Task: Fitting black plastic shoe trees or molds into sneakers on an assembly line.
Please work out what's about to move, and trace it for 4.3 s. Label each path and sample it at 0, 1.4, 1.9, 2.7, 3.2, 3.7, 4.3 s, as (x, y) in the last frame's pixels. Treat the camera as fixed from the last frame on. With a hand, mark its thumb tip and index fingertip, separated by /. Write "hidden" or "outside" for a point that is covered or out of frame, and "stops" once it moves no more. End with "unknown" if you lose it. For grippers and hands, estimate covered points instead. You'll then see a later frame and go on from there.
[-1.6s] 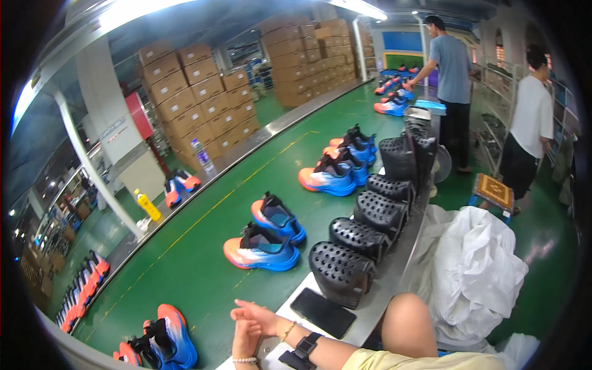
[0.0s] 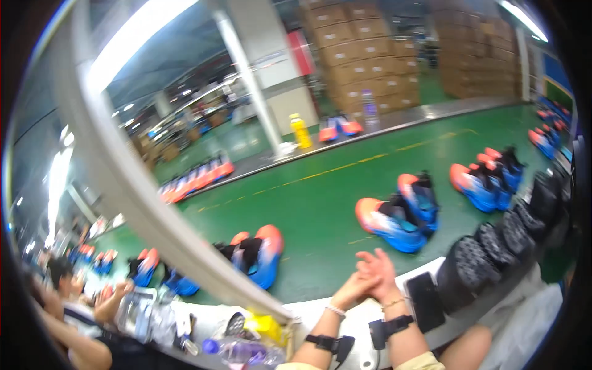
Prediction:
coral and blue sneaker: (390, 225) (390, 225) (390, 225) (347, 220) (363, 234) (359, 237) (353, 242)
black perforated shoe tree: (513, 231) (513, 231) (513, 231) (509, 238) (510, 233) (423, 246) (366, 235)
left hand: (377, 280)/(380, 278) (372, 276)/(375, 276) (356, 268)/(367, 261) (388, 224)/(390, 212) (407, 258)/(401, 243) (381, 252)/(372, 232) (380, 275)/(364, 260)
right hand: (377, 249)/(359, 254) (383, 247)/(362, 249) (372, 245)/(362, 247) (529, 247)/(535, 244) (519, 249)/(533, 240) (428, 261)/(456, 243) (361, 250)/(372, 244)

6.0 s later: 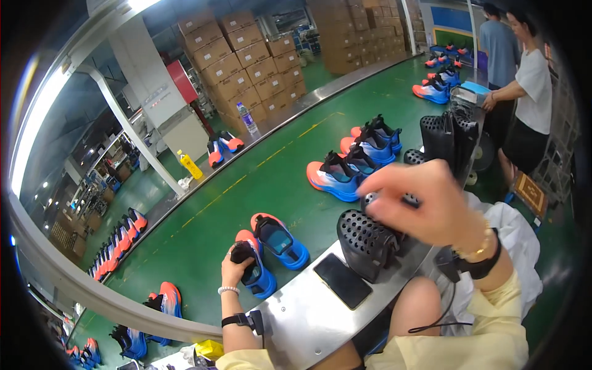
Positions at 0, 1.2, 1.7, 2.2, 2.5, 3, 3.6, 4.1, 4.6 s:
coral and blue sneaker: (253, 266) (247, 267) (225, 278) (225, 278) (225, 278) (225, 278) (225, 278) (225, 278) (216, 279)
coral and blue sneaker: (280, 241) (280, 241) (253, 256) (249, 254) (248, 252) (247, 253) (247, 256) stops
black perforated shoe tree: hidden (428, 161) (285, 236) (259, 240) (261, 241) (257, 245) (249, 246) hidden hidden
left hand: (253, 260)/(238, 244) (246, 263)/(230, 257) (262, 272)/(256, 263) (279, 275)/(266, 264) (280, 273)/(265, 265) (278, 273)/(263, 268) (275, 275)/(261, 269) (269, 277)/(250, 271) (254, 284)/(233, 280)
right hand: (374, 205)/(373, 191) (439, 176)/(444, 157) (296, 246)/(310, 221) (261, 253)/(265, 245) (260, 250)/(265, 244) (249, 248)/(263, 246) (245, 249)/(252, 245) (234, 266)/(241, 260) (409, 166)/(422, 161)

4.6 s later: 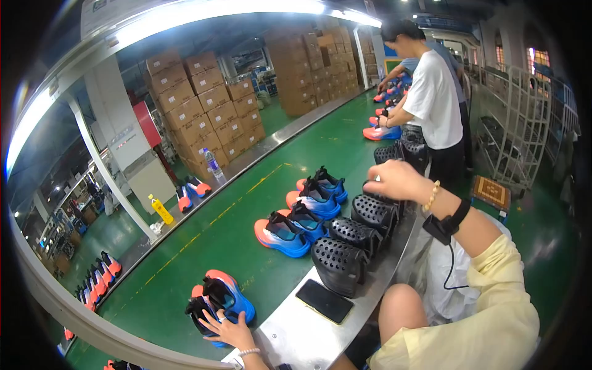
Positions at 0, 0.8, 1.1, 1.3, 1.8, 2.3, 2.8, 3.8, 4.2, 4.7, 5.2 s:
coral and blue sneaker: (205, 316) (193, 320) stops
coral and blue sneaker: (229, 296) (211, 300) stops
coral and blue sneaker: (281, 237) (271, 236) (269, 241) (263, 256) (261, 273) (257, 274) (253, 278) (246, 283) (236, 285) stops
black perforated shoe tree: (374, 211) (371, 213) (371, 211) (373, 211) (375, 208) (286, 254) (255, 270) hidden hidden hidden hidden
left hand: (243, 317)/(223, 315) (311, 241)/(303, 228) (310, 245)/(299, 243) (298, 257)/(288, 257) (268, 268)/(260, 263) (265, 281)/(248, 273) (272, 294)/(251, 288) (251, 305)/(242, 297) (245, 289)/(237, 281) (240, 299)/(232, 290) (242, 295)/(227, 291)
right hand: (365, 193)/(376, 187) (378, 221)/(392, 209) (378, 221)/(393, 207) (384, 216)/(399, 206) (386, 215)/(401, 204) (299, 265)/(320, 241) (251, 274)/(257, 263) (248, 297)/(256, 296) (245, 310)/(254, 305) (242, 314)/(250, 306) (243, 319)/(247, 308)

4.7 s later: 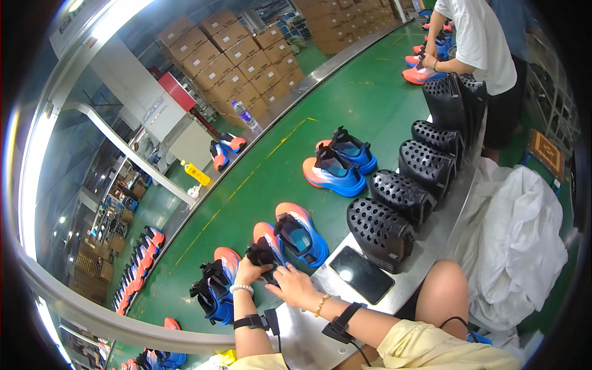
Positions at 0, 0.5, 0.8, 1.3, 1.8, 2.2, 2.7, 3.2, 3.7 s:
coral and blue sneaker: (267, 250) (267, 250) (260, 268) stops
coral and blue sneaker: (301, 235) (301, 235) (301, 235) (286, 247) (282, 251) (274, 256) stops
black perforated shoe tree: (436, 136) (436, 136) (436, 136) (434, 136) (434, 135) (314, 185) (277, 244) (280, 243) (273, 249)
left hand: (270, 265)/(262, 256) (272, 261)/(257, 256) (259, 253)/(238, 245) (279, 236)/(276, 228) (285, 245)/(267, 228) (300, 265)/(291, 256) (304, 268)/(294, 259) (304, 267)/(291, 262) (302, 271)/(290, 266)
right hand: (267, 287)/(277, 277) (268, 292)/(275, 279) (265, 293)/(258, 262) (445, 138)/(449, 119) (446, 151)/(453, 127) (345, 200)/(350, 160) (283, 254)/(287, 240) (287, 252)/(289, 243) (269, 252)/(280, 246)

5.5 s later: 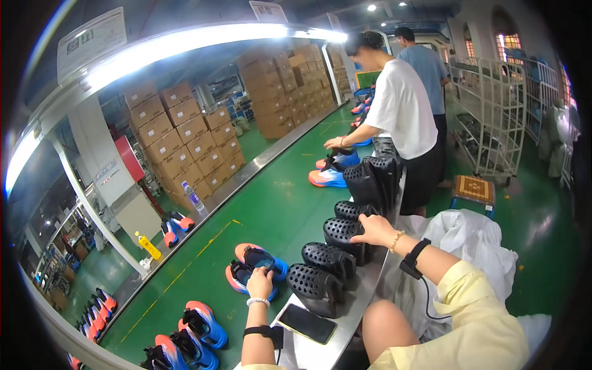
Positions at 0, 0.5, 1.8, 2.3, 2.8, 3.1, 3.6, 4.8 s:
coral and blue sneaker: (245, 279) (247, 308) (228, 312) (225, 314) (227, 308) (223, 307) (225, 307) (234, 295)
black perforated shoe tree: (344, 234) (346, 233) (236, 300) (235, 301) hidden hidden hidden hidden
left hand: (271, 272)/(266, 270) (243, 292)/(239, 294) (253, 323)/(242, 318) (255, 326)/(244, 323) (237, 334)/(226, 325) (226, 319)/(214, 308) (225, 323)/(215, 315) (195, 314)/(196, 319)
right hand: (351, 242)/(362, 222) (354, 238)/(369, 224) (233, 310)/(237, 303) (231, 307)/(234, 306) (232, 331)/(237, 326) (226, 338)/(231, 333) (227, 340)/(230, 335) (236, 284)/(227, 277)

